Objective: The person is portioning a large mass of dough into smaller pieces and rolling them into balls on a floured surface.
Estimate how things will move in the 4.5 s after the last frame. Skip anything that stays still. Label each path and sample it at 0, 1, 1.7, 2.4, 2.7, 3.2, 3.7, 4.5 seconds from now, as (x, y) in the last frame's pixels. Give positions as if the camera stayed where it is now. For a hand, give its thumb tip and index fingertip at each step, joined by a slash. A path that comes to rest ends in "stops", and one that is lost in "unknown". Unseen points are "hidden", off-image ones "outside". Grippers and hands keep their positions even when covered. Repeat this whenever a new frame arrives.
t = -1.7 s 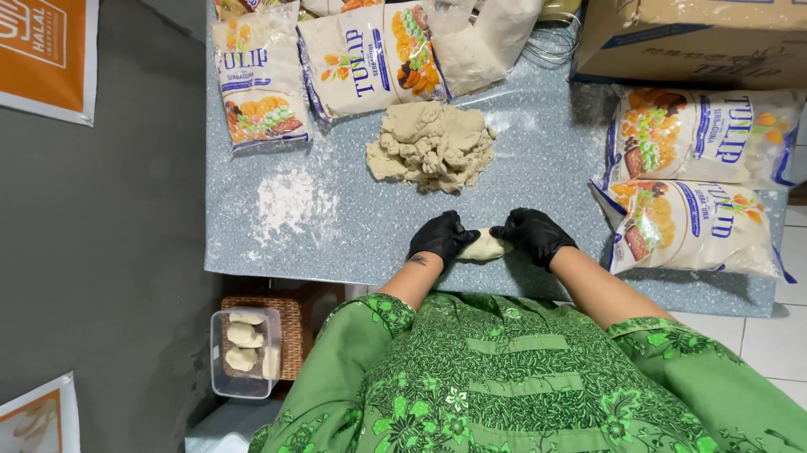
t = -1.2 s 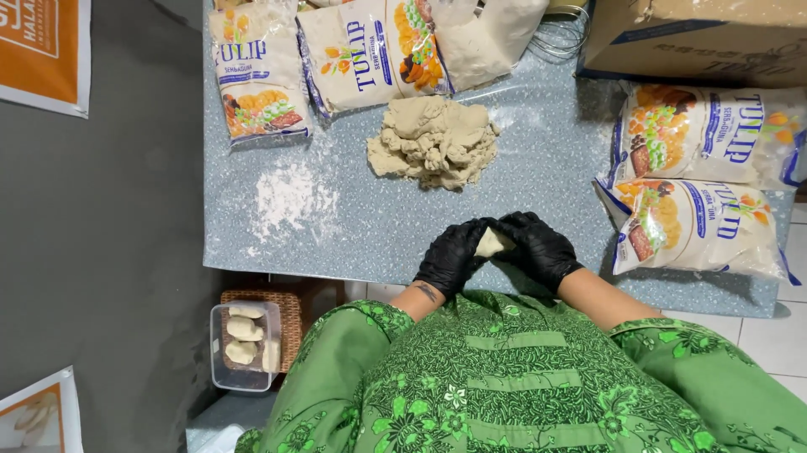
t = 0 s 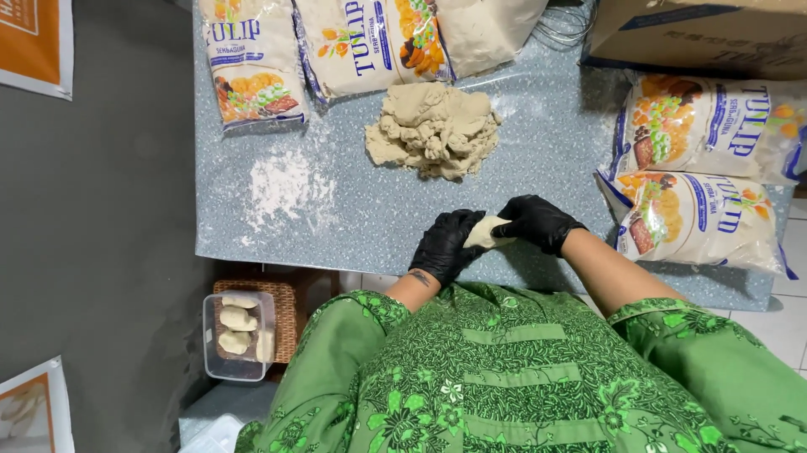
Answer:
log-shaped dough piece: (488, 233) (500, 233) (487, 241) (478, 231) (476, 232) (472, 235) (444, 226) (449, 224)
left hand: (483, 250)/(481, 211) (396, 252)/(387, 230) (483, 256)/(486, 225) (473, 243)/(475, 216) (470, 256)/(467, 211) (469, 244)/(454, 205) (400, 228)/(398, 198) (430, 236)/(412, 207)
right hand: (493, 234)/(502, 221) (426, 220)/(450, 169) (490, 249)/(491, 229) (476, 263)/(485, 223) (461, 268)/(469, 211) (477, 255)/(489, 207) (504, 226)/(510, 187) (462, 248)/(479, 200)

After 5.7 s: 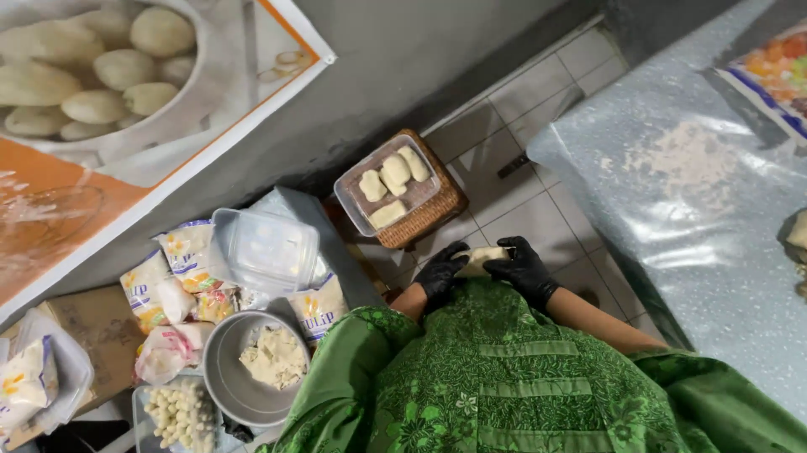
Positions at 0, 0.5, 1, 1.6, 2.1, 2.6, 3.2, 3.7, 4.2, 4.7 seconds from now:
log-shaped dough piece: (482, 259) (419, 198) stops
left hand: (467, 255)/(465, 243) (397, 218)/(398, 206) (387, 207)/(380, 198) (565, 124)/(576, 121) outside outside outside outside outside outside
right hand: (482, 263)/(496, 243) (421, 193)/(431, 176) (488, 272)/(489, 257) outside outside outside outside outside outside outside

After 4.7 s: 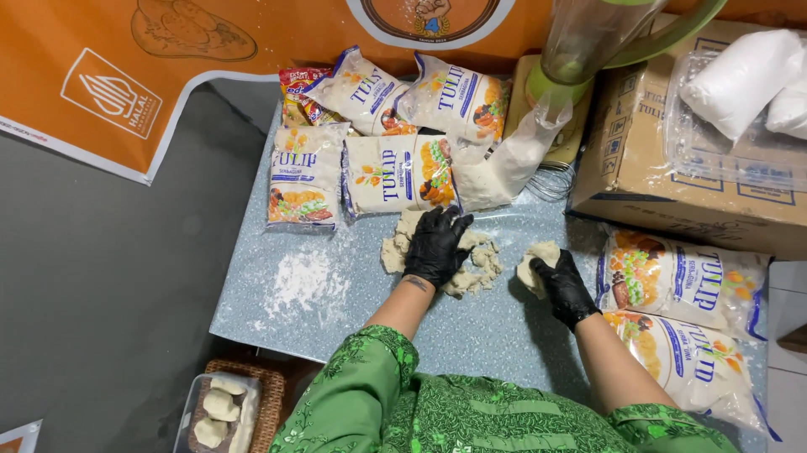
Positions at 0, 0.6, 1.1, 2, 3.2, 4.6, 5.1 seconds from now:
rounded lump of dough: (538, 266) (520, 238) (523, 271) (503, 332) (511, 328) hidden hidden
left hand: (467, 251)/(472, 216) (465, 259)/(470, 220) (474, 255)/(479, 218) (418, 331)/(424, 299) (427, 342)/(435, 310) (485, 330)/(488, 317) (434, 336)/(440, 305)
right hand: (524, 253)/(546, 248) (518, 229)/(530, 222) (513, 261)/(529, 251) (498, 275)/(520, 267) (489, 270)/(496, 241) (484, 302)/(491, 301) (454, 312)/(470, 316)

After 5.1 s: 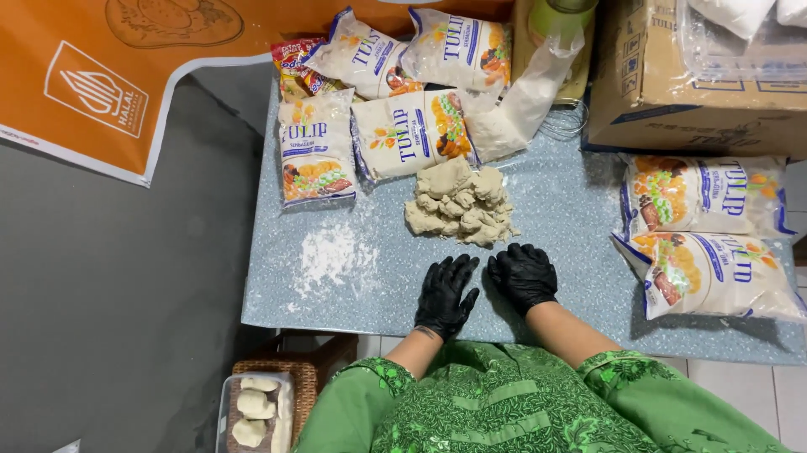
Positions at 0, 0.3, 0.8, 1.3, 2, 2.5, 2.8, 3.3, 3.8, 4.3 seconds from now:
rounded lump of dough: hidden hidden hidden (521, 260) (511, 247) (512, 226) (509, 267) (507, 266) (505, 245) (512, 246)
right hand: (490, 266)/(506, 268) (487, 252)/(496, 250) (486, 244)/(494, 236) (517, 247)/(532, 243) (499, 244)/(513, 237) (499, 222)/(512, 217) (509, 258)/(524, 256) (511, 243)/(528, 241) (513, 223)/(527, 220) (526, 231)/(537, 215)

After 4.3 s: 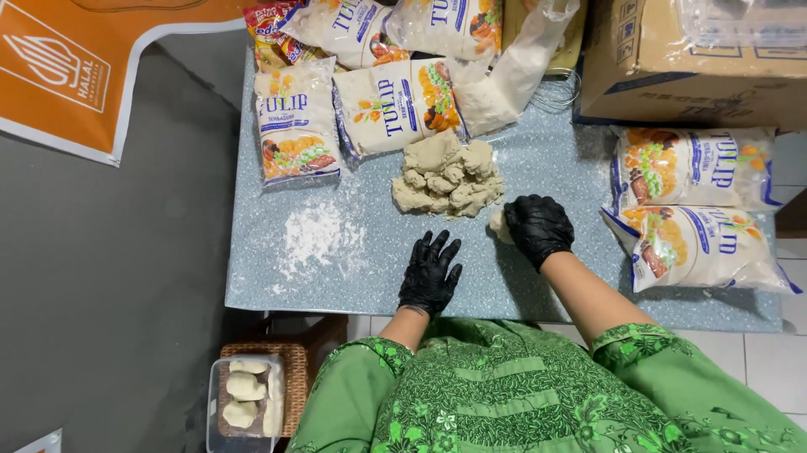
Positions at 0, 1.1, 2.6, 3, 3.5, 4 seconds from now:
rounded lump of dough: (502, 224) (496, 244) (539, 243) (530, 249) (521, 225) hidden
right hand: (516, 208)/(527, 193) (504, 241)/(513, 231) (528, 240)/(545, 224) (511, 236)/(535, 218) (506, 213)/(530, 206) (512, 209)/(524, 208)

